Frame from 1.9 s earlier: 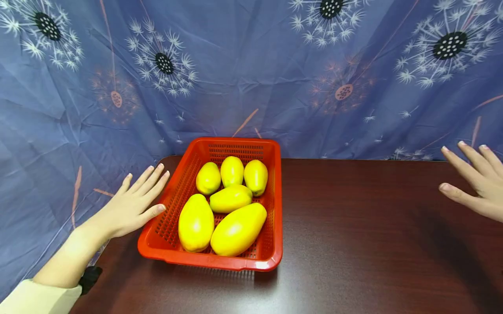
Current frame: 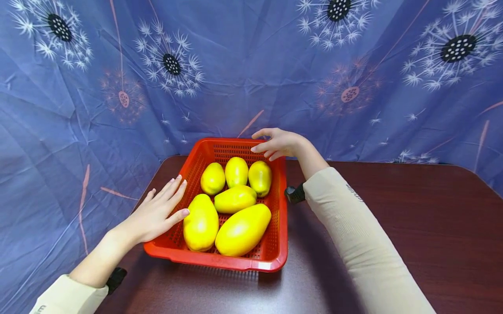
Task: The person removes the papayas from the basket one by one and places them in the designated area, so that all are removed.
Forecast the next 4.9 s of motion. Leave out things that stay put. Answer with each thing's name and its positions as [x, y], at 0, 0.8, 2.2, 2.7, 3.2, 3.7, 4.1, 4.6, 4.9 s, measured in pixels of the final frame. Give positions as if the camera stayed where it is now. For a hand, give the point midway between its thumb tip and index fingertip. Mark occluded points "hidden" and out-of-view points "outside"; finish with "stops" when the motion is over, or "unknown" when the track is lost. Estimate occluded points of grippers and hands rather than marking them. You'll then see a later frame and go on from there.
small yellow papaya: [260, 178] [259, 179] [253, 161] [274, 148] [295, 149] [310, 153] [315, 158] [314, 171] [310, 175]
right hand: [257, 144] [256, 166] [251, 152] [275, 135] [298, 136] [315, 140] [320, 145] [320, 160] [315, 164]

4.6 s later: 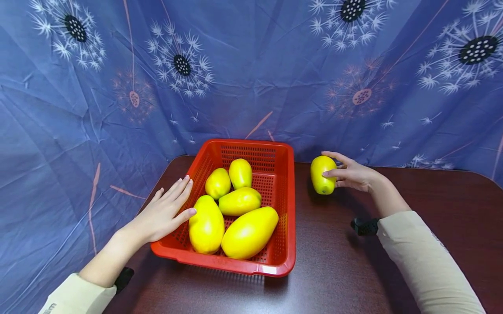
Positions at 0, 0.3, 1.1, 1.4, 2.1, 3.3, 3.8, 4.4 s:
right hand: [329, 163] [324, 167] [325, 163] [325, 161] [325, 162] [328, 160] [333, 152] [332, 142]

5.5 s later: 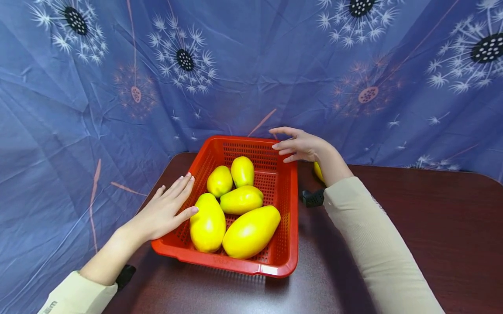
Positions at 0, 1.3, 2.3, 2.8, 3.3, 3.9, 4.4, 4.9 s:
small yellow papaya: [242, 172] [242, 172] [242, 172] [242, 172] [242, 171] [238, 161] [256, 142] [290, 136]
right hand: [277, 140] [249, 147] [245, 163] [242, 167] [243, 165] [241, 151] [263, 131] [300, 124]

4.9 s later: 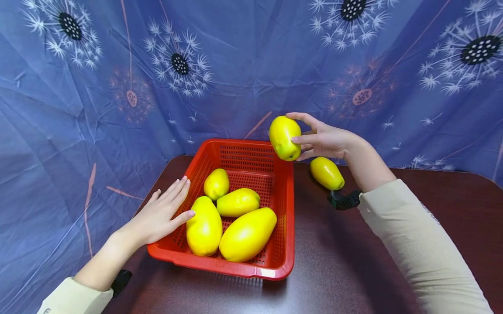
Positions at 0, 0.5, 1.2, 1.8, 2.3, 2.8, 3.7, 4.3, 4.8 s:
small yellow papaya: [285, 138] [325, 136] [362, 156] [368, 173] [366, 183] [363, 186] [353, 176] [350, 172] [350, 172]
right hand: [294, 126] [337, 125] [375, 146] [381, 164] [377, 174] [372, 178] [359, 168] [355, 164] [356, 163]

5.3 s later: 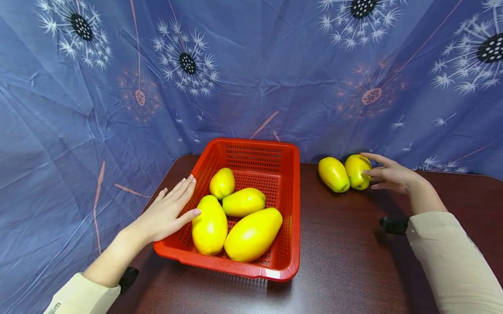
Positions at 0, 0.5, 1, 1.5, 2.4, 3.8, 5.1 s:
right hand: [367, 161] [369, 143] [335, 129] [288, 129] [240, 151] [224, 173] [219, 168]

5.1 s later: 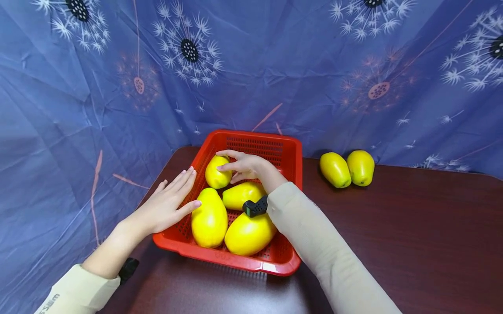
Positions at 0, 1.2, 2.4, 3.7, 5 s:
small yellow papaya: [219, 172] [220, 142] [301, 129] [368, 145] [397, 171]
right hand: [220, 161] [228, 130] [313, 115] [385, 134] [417, 162]

